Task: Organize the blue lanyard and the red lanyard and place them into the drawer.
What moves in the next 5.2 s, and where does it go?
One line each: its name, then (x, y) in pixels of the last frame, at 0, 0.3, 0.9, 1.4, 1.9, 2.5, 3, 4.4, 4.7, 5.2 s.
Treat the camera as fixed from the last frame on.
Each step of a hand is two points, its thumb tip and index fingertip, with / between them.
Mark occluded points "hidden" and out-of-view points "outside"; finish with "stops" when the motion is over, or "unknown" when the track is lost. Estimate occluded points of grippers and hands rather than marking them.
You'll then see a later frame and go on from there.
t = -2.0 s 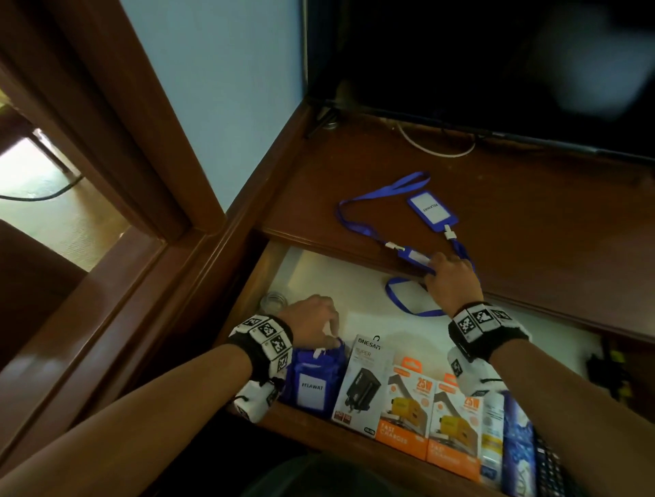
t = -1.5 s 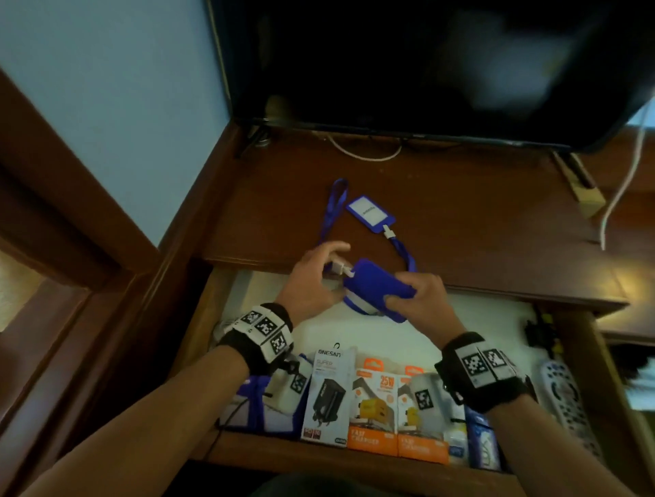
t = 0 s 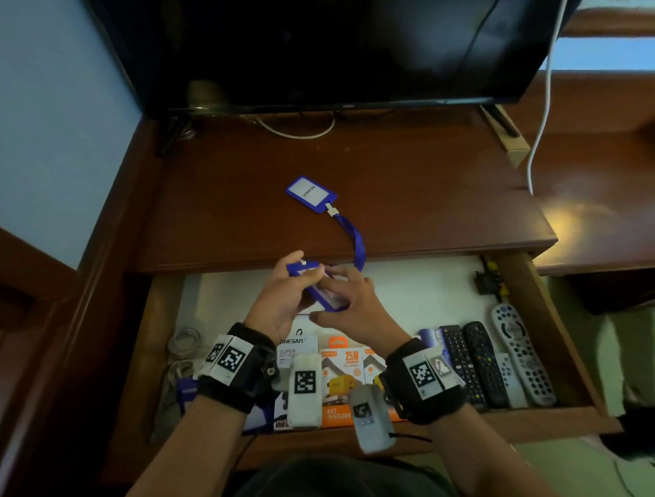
blue lanyard with badge holder: (318, 286) (309, 304) (324, 324) (313, 296) (347, 289) (360, 263) (354, 288) (342, 316) (342, 308) (337, 247)
left hand: (321, 268)/(307, 249) (309, 280)/(305, 257) (336, 301)/(334, 266) (309, 277)/(289, 237) (329, 281)/(319, 266) (343, 260)/(336, 271) (337, 288)/(327, 294) (325, 304)/(315, 310) (325, 294)/(323, 303) (315, 253)/(321, 253)
right hand: (311, 313)/(306, 279) (342, 283)/(335, 277) (331, 290)/(324, 287) (327, 315)/(329, 326) (372, 278)/(376, 294) (387, 244)/(389, 259) (375, 270)/(374, 288) (351, 278)/(355, 283) (353, 287)/(354, 296) (342, 279)/(351, 297)

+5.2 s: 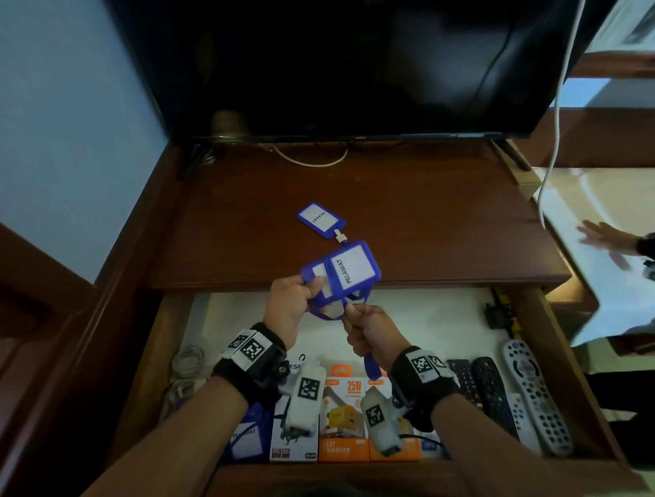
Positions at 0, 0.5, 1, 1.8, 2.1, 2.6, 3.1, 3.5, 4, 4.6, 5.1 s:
blue lanyard with badge holder: (342, 274) (334, 278) (336, 321) (337, 330) (329, 284) (308, 249) (228, 324) (209, 406) (196, 431) (195, 432) (202, 443)
blue lanyard with badge holder: (321, 219) (321, 219) (321, 219) (321, 219) (321, 219) (321, 219) (321, 220) (317, 225) (316, 232) (320, 238) (309, 292)
left hand: (320, 279)/(326, 279) (316, 283)/(315, 290) (326, 318)/(320, 326) (313, 320)/(323, 320) (311, 284)/(322, 277) (292, 267)/(305, 268) (203, 334)/(213, 336) (193, 394)/(186, 399) (186, 406)/(177, 418) (197, 406)/(194, 392) (217, 421)/(218, 372)
right hand: (347, 306)/(354, 325) (344, 318)/(355, 340) (344, 315)/(344, 331) (336, 296)/(339, 314) (337, 294)/(338, 297) (309, 289)/(310, 307) (331, 252)/(347, 230) (338, 259)/(342, 249) (341, 262)/(345, 252) (347, 266)/(348, 264) (346, 284)/(342, 290)

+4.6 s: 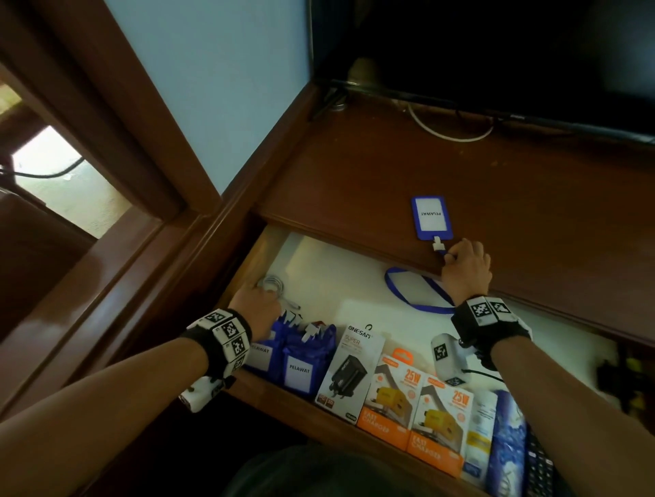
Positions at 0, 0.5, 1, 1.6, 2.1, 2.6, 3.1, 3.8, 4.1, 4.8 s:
blue lanyard with badge holder: (432, 217) (406, 269) (404, 307) (424, 270) (431, 256) (451, 231) (461, 281) (467, 300) (454, 308) (440, 241)
left hand: (270, 328)/(270, 316) (282, 348)/(293, 307) (314, 349)/(306, 341) (453, 263)/(473, 237) (452, 234)/(453, 228) (443, 198)/(450, 202) (441, 262)/(445, 247) (450, 288)/(448, 286) (431, 307)/(429, 297) (417, 244)/(412, 242)
right hand: (450, 256)/(451, 254) (448, 275)/(442, 279) (434, 295)/(432, 305) (462, 233)/(468, 246) (481, 192)/(482, 217) (454, 228)/(446, 234) (455, 272)/(463, 285) (467, 295)/(494, 290) (454, 306)/(477, 298) (434, 278)/(440, 294)

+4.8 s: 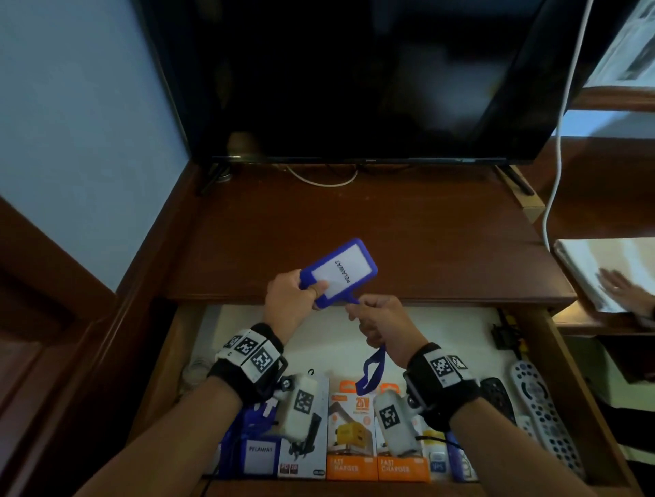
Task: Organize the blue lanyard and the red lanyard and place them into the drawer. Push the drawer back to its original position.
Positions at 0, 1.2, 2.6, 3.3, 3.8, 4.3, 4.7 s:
blue lanyard with badge holder: (339, 274) (367, 336) (341, 367) (298, 347) (235, 342) (252, 389) (245, 452)
left hand: (324, 281)/(319, 281) (352, 333)/(352, 330) (315, 363)/(314, 360) (275, 352)/(285, 334) (209, 358)/(219, 338) (228, 397)/(228, 388) (242, 415)/(239, 417)
right hand: (346, 306)/(354, 318) (362, 310)/(371, 314) (328, 332)/(340, 353) (298, 340)/(290, 343) (228, 334)/(229, 347) (281, 388)/(273, 404) (388, 464)/(394, 478)

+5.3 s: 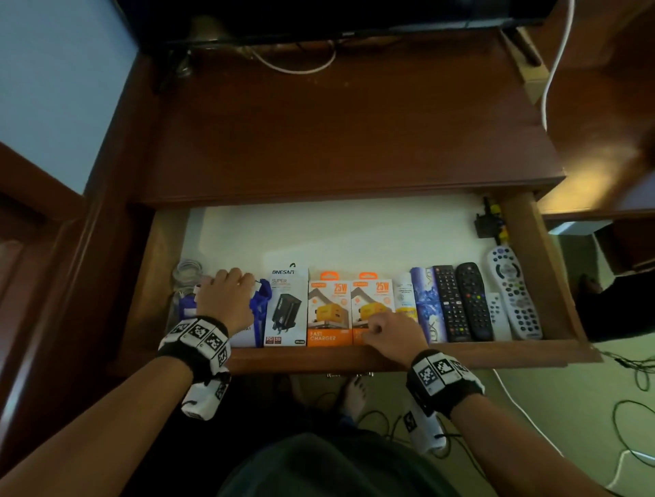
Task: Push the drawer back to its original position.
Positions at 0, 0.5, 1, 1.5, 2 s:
wooden drawer: (353, 282) (339, 282) (339, 286) (334, 235) (338, 231)
left hand: (251, 308)/(252, 285) (313, 371)/(310, 345) (319, 371)/(316, 342) (314, 260)/(308, 213) (313, 207)/(306, 152)
right hand: (363, 334)/(380, 340) (385, 338)/(405, 345) (385, 373)/(398, 345) (374, 260)/(385, 206) (366, 214)/(365, 153)

